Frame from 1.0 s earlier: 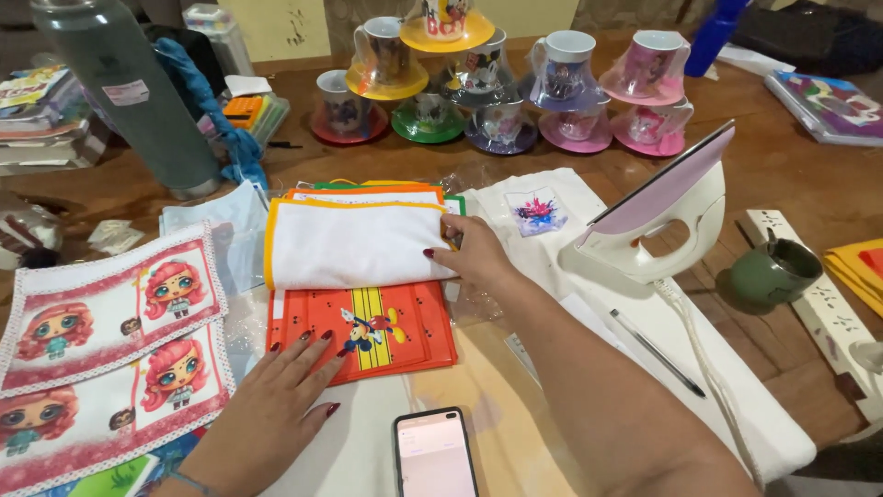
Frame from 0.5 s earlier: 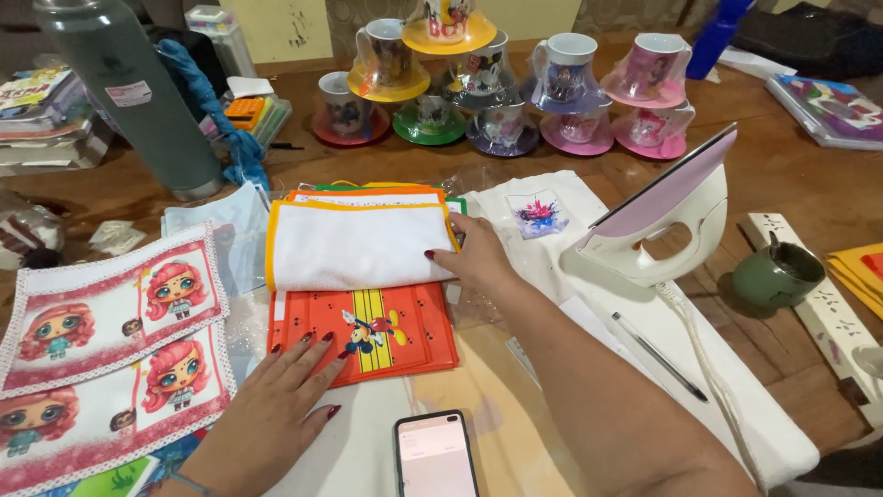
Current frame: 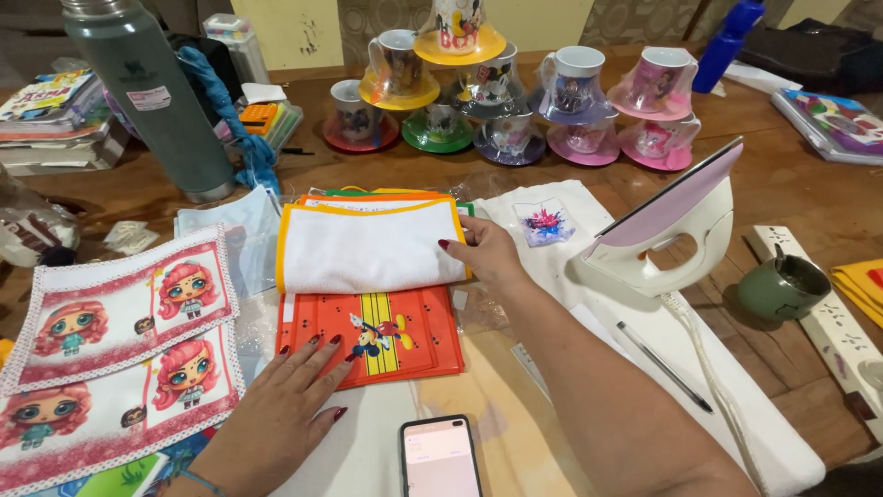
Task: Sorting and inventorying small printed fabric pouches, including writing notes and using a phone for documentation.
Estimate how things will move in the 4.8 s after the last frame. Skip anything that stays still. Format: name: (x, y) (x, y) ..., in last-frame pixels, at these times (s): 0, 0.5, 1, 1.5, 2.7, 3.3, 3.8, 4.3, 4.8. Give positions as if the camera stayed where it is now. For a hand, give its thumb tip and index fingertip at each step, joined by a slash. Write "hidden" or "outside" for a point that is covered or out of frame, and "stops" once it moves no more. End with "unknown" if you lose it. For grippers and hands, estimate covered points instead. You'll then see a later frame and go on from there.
large yellow-trimmed cartoon cloth: (370, 247) (370, 264) (385, 329) (411, 392) stops
small blue yellow-trimmed cartoon pouch: hidden (358, 254) (358, 254) (360, 255) (384, 329) stops
white cloth with floral trim: hidden hidden hidden (377, 213) (383, 246) stops
left hand: (341, 411)/(351, 361) (329, 390)/(330, 365) (264, 340)/(257, 300) (303, 374)/(293, 337) (307, 397)/(355, 362) (326, 395)/(354, 360) stops
right hand: (441, 244)/(448, 217) (466, 290)/(462, 281) (493, 317)/(461, 336) (448, 244)/(454, 224) (454, 245)/(468, 216) (451, 254)/(455, 223) (452, 252)/(462, 217) (456, 249)/(462, 224) (454, 256)/(452, 233)

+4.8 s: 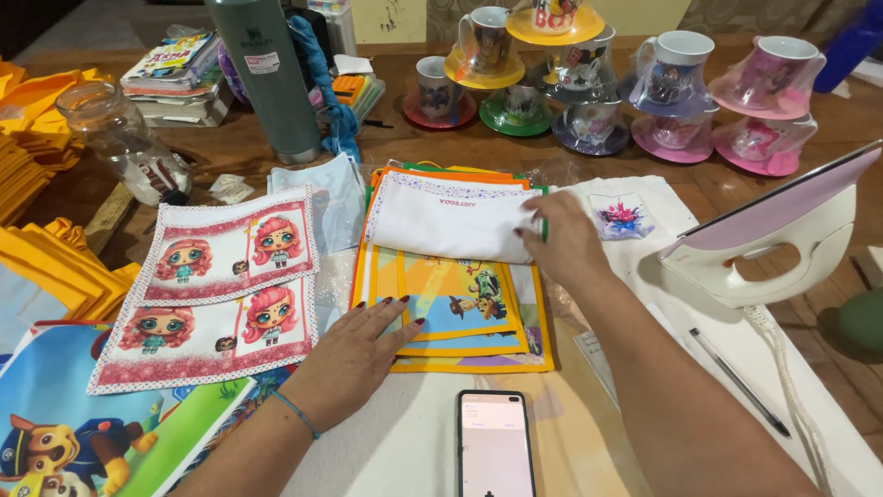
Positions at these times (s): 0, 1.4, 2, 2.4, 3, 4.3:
right hand: (524, 238)/(525, 215) (520, 294)/(499, 281) (524, 492)/(515, 428) (516, 496)/(503, 430) (520, 493)/(516, 419) (496, 493)/(490, 421)

